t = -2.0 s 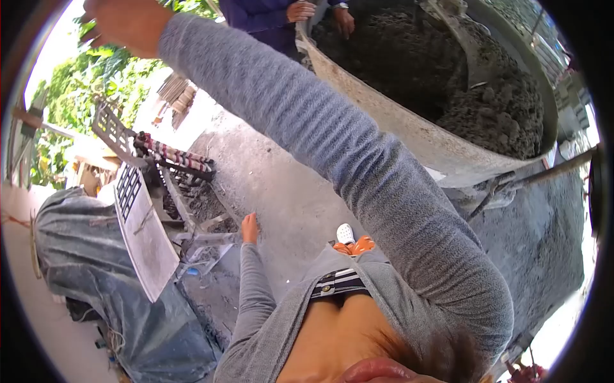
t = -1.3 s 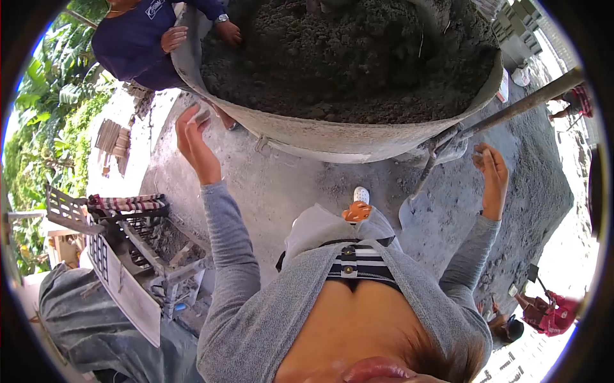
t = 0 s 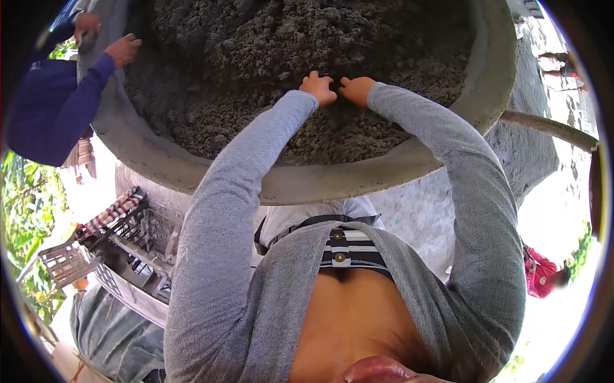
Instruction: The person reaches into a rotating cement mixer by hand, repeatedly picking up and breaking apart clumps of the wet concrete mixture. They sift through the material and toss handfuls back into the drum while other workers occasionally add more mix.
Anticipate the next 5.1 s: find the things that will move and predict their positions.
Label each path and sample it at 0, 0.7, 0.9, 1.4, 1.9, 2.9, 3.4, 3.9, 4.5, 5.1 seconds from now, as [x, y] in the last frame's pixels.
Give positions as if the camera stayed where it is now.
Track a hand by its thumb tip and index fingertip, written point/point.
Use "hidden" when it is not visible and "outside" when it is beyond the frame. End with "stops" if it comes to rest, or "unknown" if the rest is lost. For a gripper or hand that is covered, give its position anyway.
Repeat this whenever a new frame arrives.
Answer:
grey cement-coated lump: hidden [396, 74] [393, 152] [389, 194] hidden hidden hidden hidden hidden hidden
left hand: [328, 94]/[328, 80] [334, 99]/[327, 102] [335, 145]/[323, 158] [393, 251]/[386, 242] [202, 238]/[207, 234] unknown
right hand: [359, 99]/[344, 92] [392, 87]/[394, 75] [398, 162]/[395, 148] [382, 175]/[351, 188] [401, 204]/[397, 204] unknown

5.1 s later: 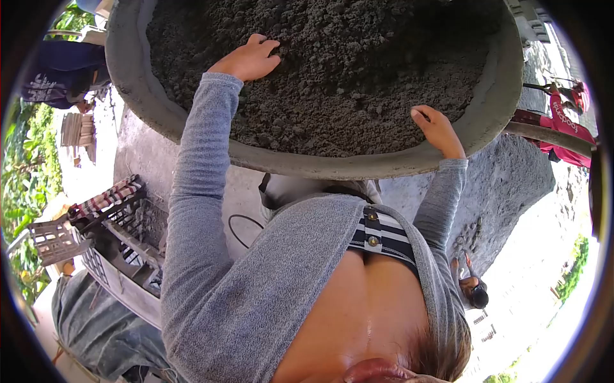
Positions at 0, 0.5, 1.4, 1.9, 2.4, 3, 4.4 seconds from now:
left hand: [272, 56]/[272, 43] [284, 74]/[282, 67] unknown
right hand: [413, 113]/[415, 110] [408, 119]/[410, 116] [410, 119]/[411, 119] [408, 117]/[409, 115] [408, 116]/[409, 112] [396, 121]/[399, 118] [465, 93]/[471, 77]

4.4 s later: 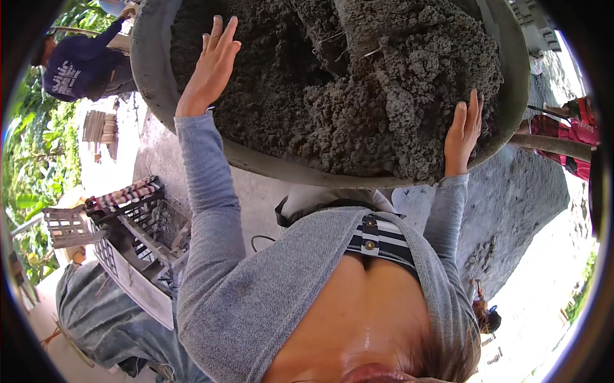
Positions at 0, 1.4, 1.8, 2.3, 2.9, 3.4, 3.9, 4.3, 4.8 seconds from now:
grey cement-coated lump: hidden hidden hidden hidden hidden hidden hidden [378, 65] [353, 122]
left hand: [234, 46]/[236, 18] [305, 103]/[309, 94] [304, 97]/[307, 90] [303, 96]/[307, 88] [288, 80]/[291, 70] [261, 55]/[259, 41] [271, 64]/[272, 51] [305, 108]/[302, 89] [335, 132]/[319, 126]
right hand: [464, 105]/[472, 89] [410, 128]/[414, 128] [411, 130]/[414, 129] [411, 131]/[414, 131] [450, 71]/[452, 72] [456, 73]/[460, 68] [440, 78]/[442, 67] [390, 78]/[384, 63] [364, 136]/[354, 106]

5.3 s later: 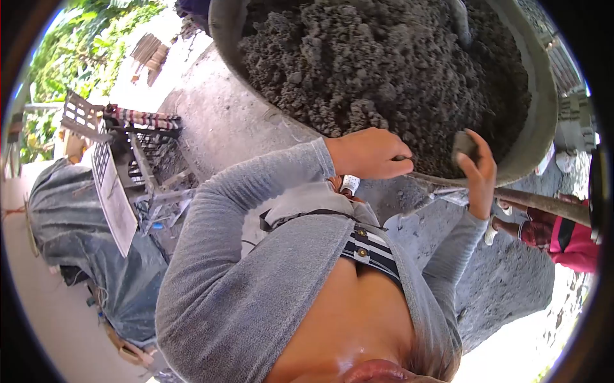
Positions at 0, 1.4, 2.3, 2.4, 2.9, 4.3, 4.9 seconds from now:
rounded cement-coated lump: hidden hidden hidden hidden hidden [477, 75] [196, 75]
left hand: [405, 166]/[404, 160] [190, 197]/[193, 194] [325, 94]/[331, 77] [357, 102]/[365, 89] [378, 117]/[388, 110] [375, 99]/[384, 103] [231, 223]/[236, 220]
right hand: [468, 159]/[470, 136] [29, 193]/[31, 187] [451, 216]/[446, 204] [453, 217]/[449, 205] [460, 106]/[460, 105] [470, 74]/[474, 57] [399, 264]/[395, 266]

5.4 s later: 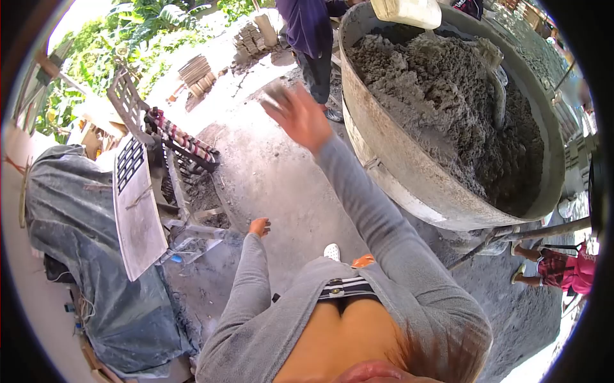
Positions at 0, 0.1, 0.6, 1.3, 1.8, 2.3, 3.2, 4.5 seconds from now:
left hand: [264, 217]/[267, 217] [270, 218]/[273, 217] [281, 169]/[287, 163] [461, 137]/[467, 140] [467, 156]/[469, 154] [466, 170]/[463, 169] stops
right hand: [298, 85]/[277, 85] [200, 20]/[195, 12] [403, 243]/[400, 246] [547, 219]/[544, 220] [505, 193]/[504, 192] stops

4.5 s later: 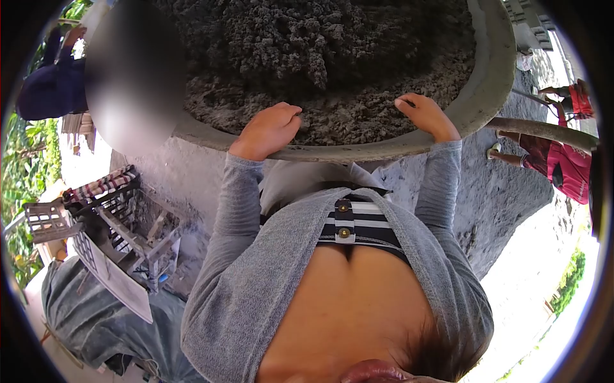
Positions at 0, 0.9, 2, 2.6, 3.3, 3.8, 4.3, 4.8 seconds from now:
left hand: [296, 117]/[298, 110] [250, 24]/[242, 2] [320, 128]/[351, 101] [308, 44]/[320, 19] [314, 99]/[319, 84] [308, 69]/[313, 54] [290, 49]/[291, 22] [302, 73]/[305, 62]
right hand: [397, 101]/[401, 102] [312, 73]/[314, 38] [417, 64]/[440, 43] [351, 25]/[352, 23] [331, 94]/[341, 79] [329, 85]/[333, 71] [331, 49]/[340, 15] [341, 89]/[345, 77]

